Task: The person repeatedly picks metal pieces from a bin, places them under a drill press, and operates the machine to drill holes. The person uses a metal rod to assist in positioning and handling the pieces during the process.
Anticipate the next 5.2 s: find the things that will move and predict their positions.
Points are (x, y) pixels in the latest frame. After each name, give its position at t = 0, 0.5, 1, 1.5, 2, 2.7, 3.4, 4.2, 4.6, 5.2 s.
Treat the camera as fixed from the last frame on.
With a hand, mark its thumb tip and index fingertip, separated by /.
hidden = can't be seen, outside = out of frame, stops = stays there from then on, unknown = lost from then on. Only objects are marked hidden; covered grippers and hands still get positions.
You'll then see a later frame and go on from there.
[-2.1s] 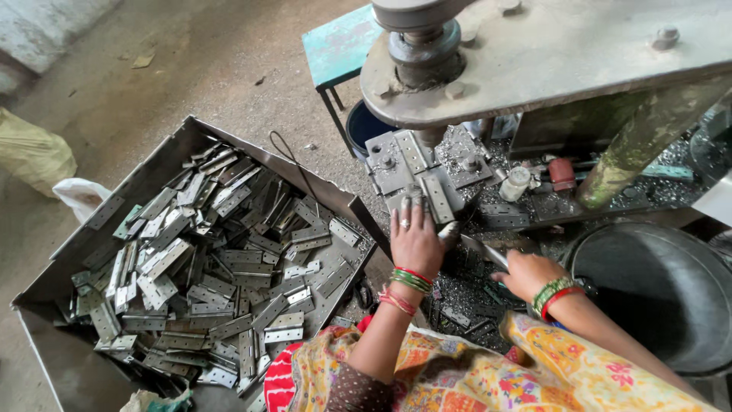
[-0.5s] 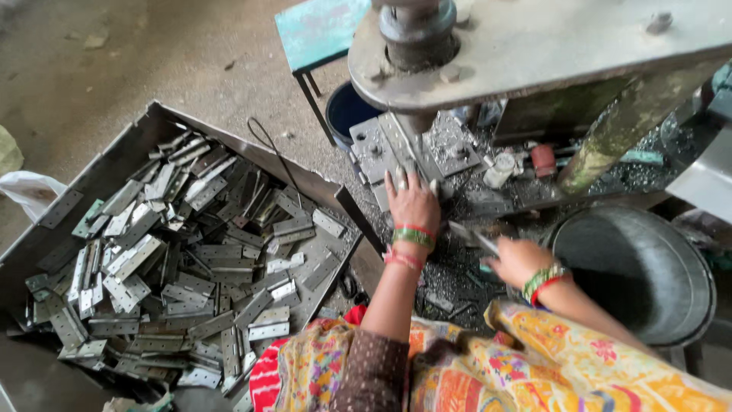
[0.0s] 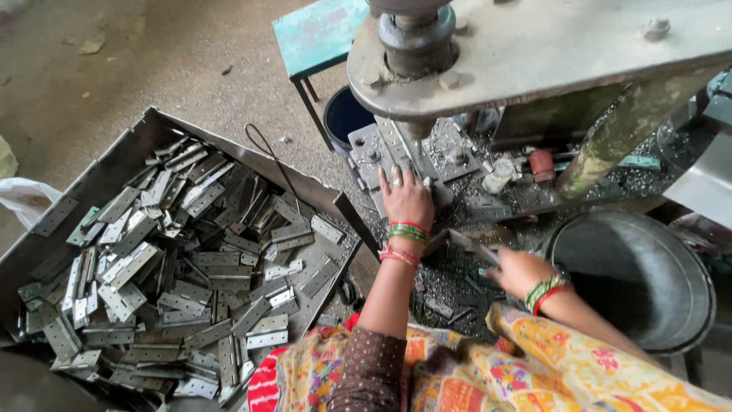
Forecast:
metal drill press lever handle: (480, 251) (478, 251) (480, 254) (477, 235) (478, 236) (483, 253) (483, 251) (482, 241) (487, 250) (484, 240)
steel hinge with holes: (411, 164) (405, 149) (401, 140) (443, 199) (399, 180) (420, 171) (413, 151) (404, 141) stops
left hand: (421, 182)/(415, 177) (421, 175)/(414, 175) (417, 171)/(411, 169) (445, 224)/(442, 216) (405, 194)/(383, 175) (442, 187)/(418, 179) (432, 181)/(419, 179) (421, 177)/(416, 178) (398, 194)/(394, 180) (289, 241)/(291, 230)
right hand: (486, 267)/(504, 260) (487, 272)/(506, 265) (487, 275)/(504, 268) (489, 232)/(507, 216) (486, 239)/(504, 222) (486, 269)/(505, 254) (491, 280)/(504, 274) (488, 264)/(508, 255) (491, 275)/(514, 271) (493, 260)/(516, 254)

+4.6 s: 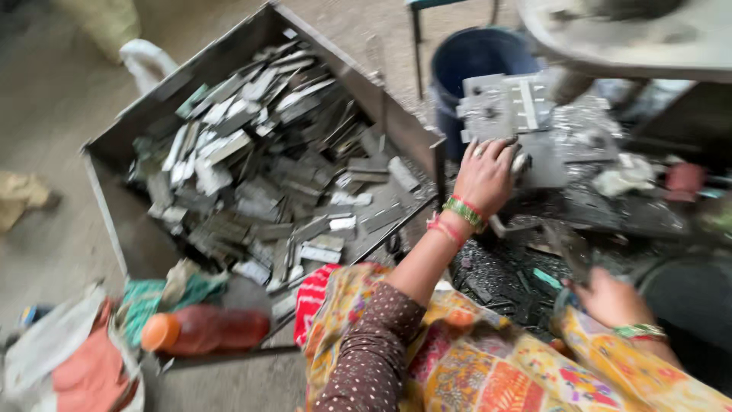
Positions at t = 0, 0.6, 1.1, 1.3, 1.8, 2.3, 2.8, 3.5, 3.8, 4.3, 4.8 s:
metal drill press lever handle: (572, 254) (575, 242) (578, 243) (577, 243) (576, 240) (572, 255) (573, 247) (570, 257) (577, 246) stops
steel hinge with holes: (527, 104) (527, 104) (527, 104) (527, 104) (527, 104) (532, 99) (531, 92) (527, 87) (524, 88) hidden hidden
steel hinge with holes: (367, 166) (367, 168) (408, 137) (512, 158) (540, 165) (544, 145) (545, 140) (539, 129) (536, 127) (539, 116) (538, 110)
left hand: (508, 162)/(509, 145) (363, 178)/(367, 168) (404, 168)/(406, 148) (512, 177)/(512, 151) (551, 207)/(531, 176) (547, 176)/(537, 162) (545, 177)/(535, 162) (544, 165)/(534, 161) (541, 156)/(534, 151) (538, 148)/(532, 146) (537, 154)/(531, 153)
right hand: (567, 280)/(595, 285) (578, 266)/(607, 269) (578, 265)/(601, 266) (575, 266)/(599, 266) (575, 265)/(599, 262) (576, 280)/(598, 281) (577, 274)/(597, 273) (570, 288)/(588, 290) (576, 273)/(601, 273) stops

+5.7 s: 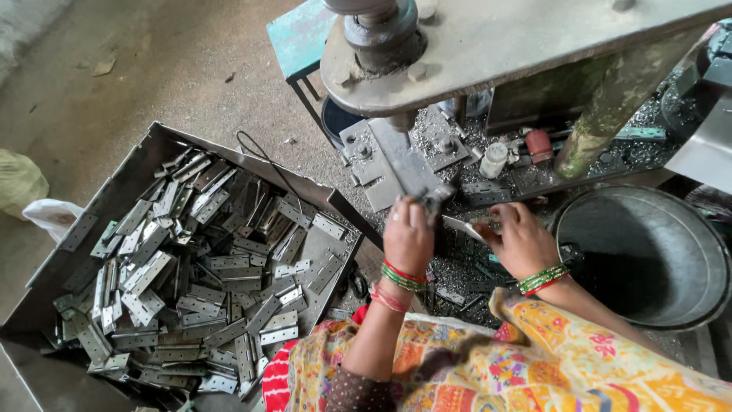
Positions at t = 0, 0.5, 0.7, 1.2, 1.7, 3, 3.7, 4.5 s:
metal drill press lever handle: (465, 229) (465, 226) (463, 224) (479, 238) (480, 235) (483, 228) (483, 225) (478, 237)
steel hinge with holes: (432, 198) (387, 178) (415, 175) (410, 159) (402, 143) (392, 132) stops
steel hinge with holes: (263, 316) (263, 316) (263, 316) (263, 316) (263, 316) (263, 316) (263, 299) (405, 181)
left hand: (432, 206)/(421, 201) (397, 206)/(377, 185) (429, 204)/(412, 186) (427, 183)/(413, 180) (416, 176)/(411, 172) (317, 238)/(306, 221) (255, 305)/(248, 294) (420, 201)/(402, 182)
right hand: (477, 223)/(497, 206) (475, 231)/(494, 216) (473, 231)/(493, 217) (490, 264)/(505, 254) (492, 263)/(506, 256) (493, 251)/(517, 246) (489, 246)/(516, 239) (484, 256)/(504, 245)

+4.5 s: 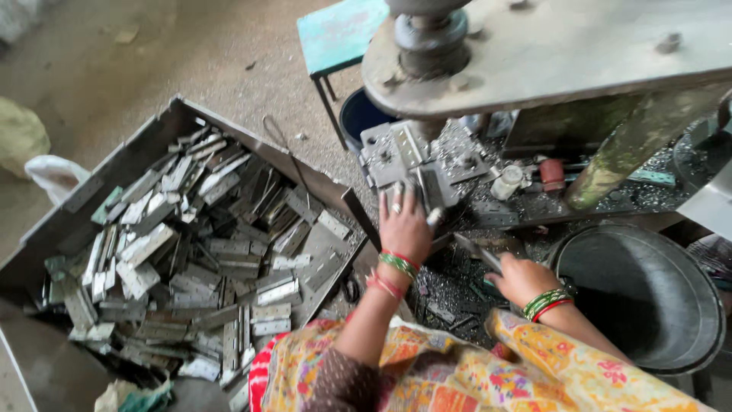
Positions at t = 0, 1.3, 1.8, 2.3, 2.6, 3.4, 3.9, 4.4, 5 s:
steel hinge with holes: (424, 189) (422, 166) (417, 155) (408, 141) (439, 192) (417, 180) (430, 177) (422, 171) (416, 153)
left hand: (432, 212)/(416, 192) (428, 185)/(423, 181) (424, 184)/(419, 184) (421, 175)/(419, 177) (443, 221)/(441, 207) (434, 212)/(414, 192) (442, 195)/(431, 193) (437, 193)/(428, 190) (432, 182)/(425, 181)
right hand: (488, 274)/(508, 265) (493, 276)/(512, 271) (490, 282)/(505, 274) (490, 284)/(506, 279) (485, 250)/(506, 237) (488, 249)/(507, 237) (493, 279)/(509, 271) (495, 288)/(510, 279) (494, 285)/(509, 276)

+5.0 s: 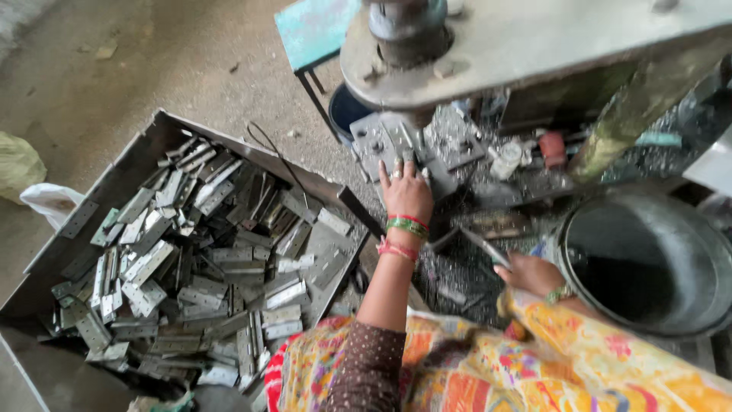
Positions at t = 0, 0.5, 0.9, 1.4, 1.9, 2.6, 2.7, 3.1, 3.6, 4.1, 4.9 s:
steel hinge with holes: (284, 328) (284, 328) (284, 328) (281, 304) (315, 229) (427, 176) (424, 173) (421, 172) (420, 169) (419, 171) (408, 147)
left hand: (422, 173)/(416, 172) (413, 189)/(412, 181) (289, 304)/(286, 275) (276, 312)/(278, 293) (320, 236)/(315, 218) (437, 192)/(420, 177) (434, 189)/(418, 173) (437, 196)/(420, 174) (432, 187)/(419, 176) (437, 185)/(419, 177) (421, 173)/(410, 168)
right hand: (495, 271)/(509, 261) (490, 269)/(506, 262) (498, 259)/(522, 254) (497, 257)/(520, 252) (494, 259)/(513, 254) (489, 258)/(509, 249) (489, 257)/(510, 250) (492, 258)/(513, 252) (495, 260)/(514, 255) (494, 268)/(512, 260) (497, 269)/(515, 265)

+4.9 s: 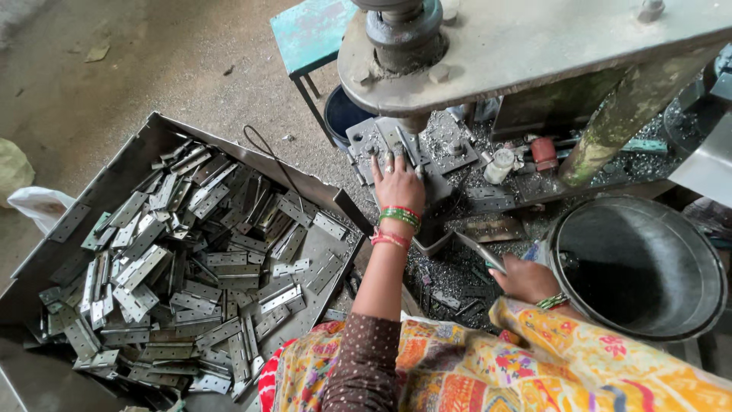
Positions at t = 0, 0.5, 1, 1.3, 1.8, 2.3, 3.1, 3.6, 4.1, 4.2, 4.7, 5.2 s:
metal drill press lever handle: (480, 252) (481, 249) (469, 231) (472, 230) (471, 231) (481, 249) (478, 253) (477, 245) (493, 248) (492, 242) (489, 237) (480, 240)
steel hinge with holes: (405, 145) (398, 133) (432, 188) (433, 188) (404, 172) (417, 164) (412, 163) (402, 138) stops
steel hinge with holes: (272, 322) (272, 322) (272, 322) (272, 322) (272, 322) (272, 322) (272, 322) (272, 322) (272, 322) (272, 322) (270, 291) (288, 260)
left hand: (417, 172)/(407, 166) (412, 164)/(405, 161) (436, 215)/(433, 204) (431, 198)/(429, 189) (423, 200)/(404, 183) (432, 189)/(420, 182) (423, 185)/(418, 181) (419, 175)/(413, 170) (413, 189)/(412, 178) (385, 211)/(381, 191) (269, 286)/(271, 269) (282, 269)/(284, 248)
right hand: (491, 268)/(509, 264) (491, 267)/(505, 256) (482, 235)/(503, 220) (485, 231)/(505, 214) (482, 237)/(501, 221) (486, 273)/(502, 255) (489, 274)/(507, 265) (488, 267)/(507, 261) (497, 274)/(510, 270) (502, 268)/(522, 264) (496, 259)/(520, 254) (487, 261)/(507, 256)

